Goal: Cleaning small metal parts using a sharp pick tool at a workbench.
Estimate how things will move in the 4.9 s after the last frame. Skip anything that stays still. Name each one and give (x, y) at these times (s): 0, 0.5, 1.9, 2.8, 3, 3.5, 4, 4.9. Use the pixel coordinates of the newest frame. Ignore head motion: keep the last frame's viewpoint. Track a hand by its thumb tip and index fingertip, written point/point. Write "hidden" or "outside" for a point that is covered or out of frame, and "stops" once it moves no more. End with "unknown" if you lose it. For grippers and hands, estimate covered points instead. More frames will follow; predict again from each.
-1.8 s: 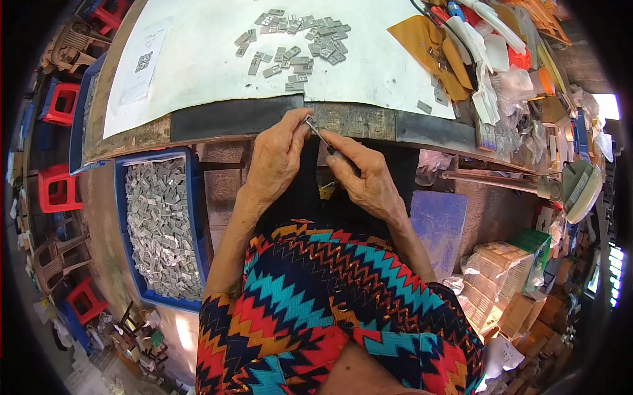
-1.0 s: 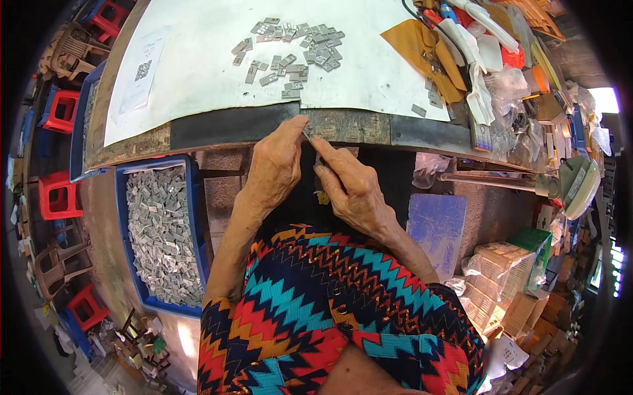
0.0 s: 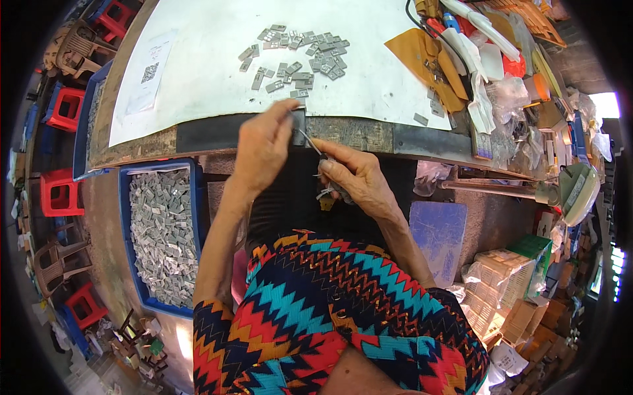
metal pick tool: (320, 154) (324, 159) (329, 151) (328, 154) (328, 154) (324, 154) (322, 153) (310, 176)
small gray metal plate: (274, 86) hidden (301, 124) (308, 129) (307, 129) (308, 132) (316, 138) hidden
left hand: (290, 120)/(292, 113) (272, 83)/(269, 81) (304, 128)/(312, 121) (307, 136)/(310, 127) (305, 137)/(309, 127) (305, 139)/(307, 126) (305, 146)/(312, 126) (146, 229)/(144, 219)
right hand: (321, 165)/(311, 146) (328, 169)/(317, 156) (333, 169)/(327, 142) (331, 170)/(328, 144) (330, 171)/(327, 145) (331, 172)/(326, 146) (330, 177)/(324, 147) (312, 186)/(301, 163)

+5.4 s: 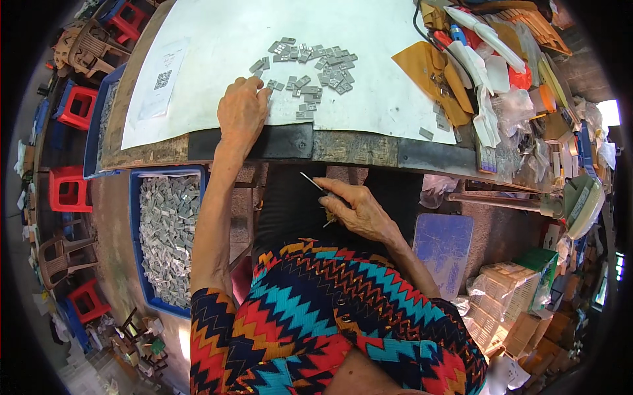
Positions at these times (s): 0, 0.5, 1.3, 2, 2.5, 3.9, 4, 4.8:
metal pick tool: (322, 190) (323, 191) (336, 164) (330, 164) (322, 160) (334, 180) (334, 180) (343, 165)
small gray metal plate: (311, 90) (311, 90) (311, 90) (311, 90) (311, 90) hidden hidden (319, 137)
left hand: (266, 91)/(259, 89) (268, 95)/(264, 90) (311, 143)/(317, 138) (310, 146)/(313, 137) (306, 153)/(309, 143) (308, 93)/(309, 84) (308, 91)/(309, 83) (319, 140)/(328, 135)
right hand: (324, 200)/(317, 178) (325, 202)/(318, 185) (342, 181)/(332, 149) (339, 184)/(330, 154) (333, 187)/(327, 158) (339, 193)/(330, 175) (339, 193)/(330, 175) (346, 180)/(342, 154)

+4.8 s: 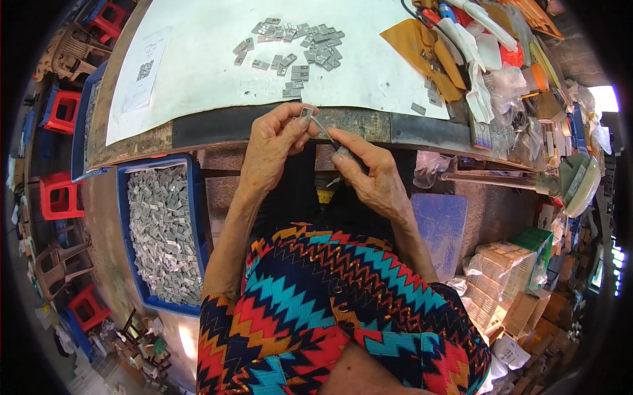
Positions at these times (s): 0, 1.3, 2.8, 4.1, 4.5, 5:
metal pick tool: (332, 142) (324, 145) (321, 166) (332, 147) stops
small gray metal plate: (292, 93) (292, 93) (292, 93) (302, 99) (311, 108) (315, 123)
left hand: (306, 118)/(315, 112) (302, 131)/(312, 112) (277, 96)/(276, 90) (299, 99)/(303, 89) (303, 105)/(309, 106) (312, 124)/(319, 119)
right hand: (337, 158)/(330, 131) (332, 163)/(328, 134) (325, 177)/(314, 161) (335, 160)/(324, 142) (339, 154)/(328, 134) (337, 158)/(329, 136)

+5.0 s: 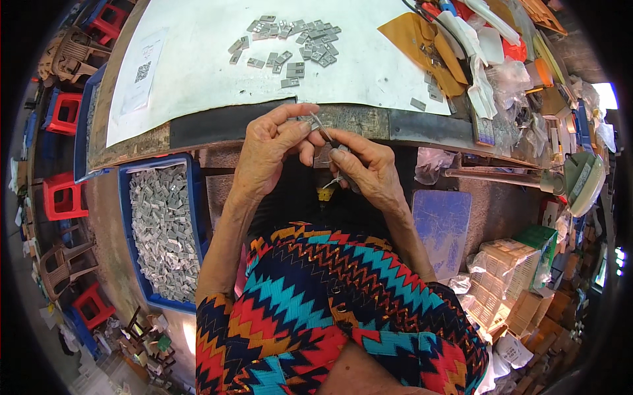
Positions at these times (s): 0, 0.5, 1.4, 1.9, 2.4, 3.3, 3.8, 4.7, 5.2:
metal pick tool: (330, 140) (325, 144) (318, 146) (311, 143) (310, 141) (328, 150) (328, 153) (321, 140) (321, 142)
small gray metal plate: (290, 83) (290, 83) (290, 83) (290, 83) (290, 83) hidden hidden (296, 113) (300, 117)
left hand: (306, 122)/(314, 117) (300, 123)/(305, 110) (294, 128)/(296, 108) (290, 131)/(300, 113) (291, 132)/(301, 111) (286, 83)/(280, 78) (286, 85)/(283, 79) (294, 115)/(299, 108) (298, 123)/(304, 120)
right hand: (333, 156)/(325, 133) (328, 161)/(321, 137) (320, 163)/(316, 142) (318, 165)/(314, 133) (315, 161)/(311, 131) (330, 161)/(323, 141) (329, 162)/(321, 144) (324, 157)/(318, 132) (326, 156)/(317, 132)

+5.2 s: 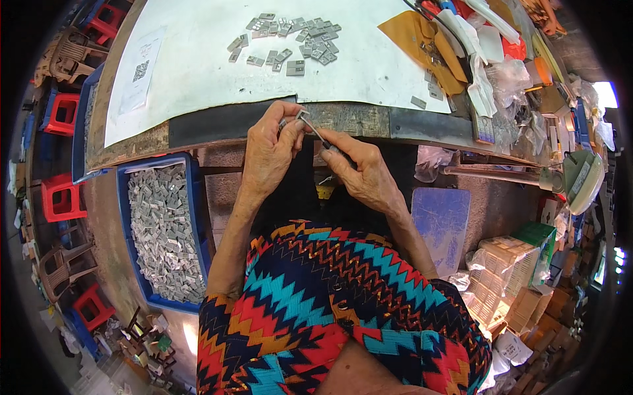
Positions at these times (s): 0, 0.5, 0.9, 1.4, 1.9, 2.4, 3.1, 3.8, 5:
metal pick tool: (322, 140) (318, 141) (320, 143) (326, 148) (329, 156) (326, 156) (327, 154) (336, 142) (321, 143)
small gray metal plate: (301, 116) (304, 119) (305, 119) (275, 90) hidden hidden hidden hidden hidden
small gray metal plate: (295, 72) (295, 72) (295, 72) (295, 72) (295, 72) (296, 77) (298, 84) hidden (296, 116)
left hand: (299, 121)/(305, 119) (298, 125)/(300, 115) (300, 126)/(301, 117) (274, 84)/(283, 85) (286, 62)/(291, 64) (293, 78)/(293, 77) (298, 84)/(288, 78) (273, 72)/(278, 76) (298, 124)/(297, 120)
right hand: (328, 154)/(318, 130) (325, 161)/(322, 135) (323, 157)/(319, 134) (327, 157)/(315, 145) (329, 163)/(320, 150) (326, 165)/(317, 153) (328, 162)/(318, 149) (338, 152)/(326, 138) (322, 156)/(316, 130)

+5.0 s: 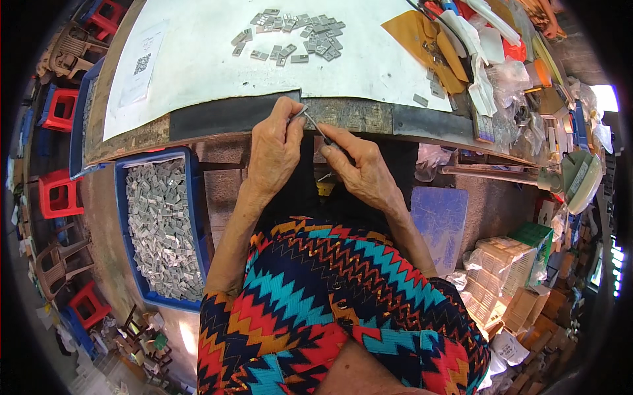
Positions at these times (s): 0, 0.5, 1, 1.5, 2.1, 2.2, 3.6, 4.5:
metal pick tool: (324, 138) (322, 147) (295, 164) (305, 166) (321, 165) (322, 165) (320, 109) (304, 107)
small gray metal plate: (299, 59) (299, 59) (299, 59) (299, 59) hidden hidden (301, 87) (296, 94)
left hand: (301, 119)/(300, 115) (301, 130)/(297, 128) (203, 159)/(202, 144) (156, 164)/(155, 157) (295, 61)/(298, 54) (294, 61)/(297, 55) (299, 90)/(304, 87) (284, 100)/(289, 85)
right hand: (325, 151)/(320, 125) (323, 157)/(311, 139) (298, 172)/(285, 162) (309, 176)/(297, 167) (322, 174)/(311, 165) (323, 174)/(311, 165) (325, 126)/(317, 97) (316, 131)/(308, 99)

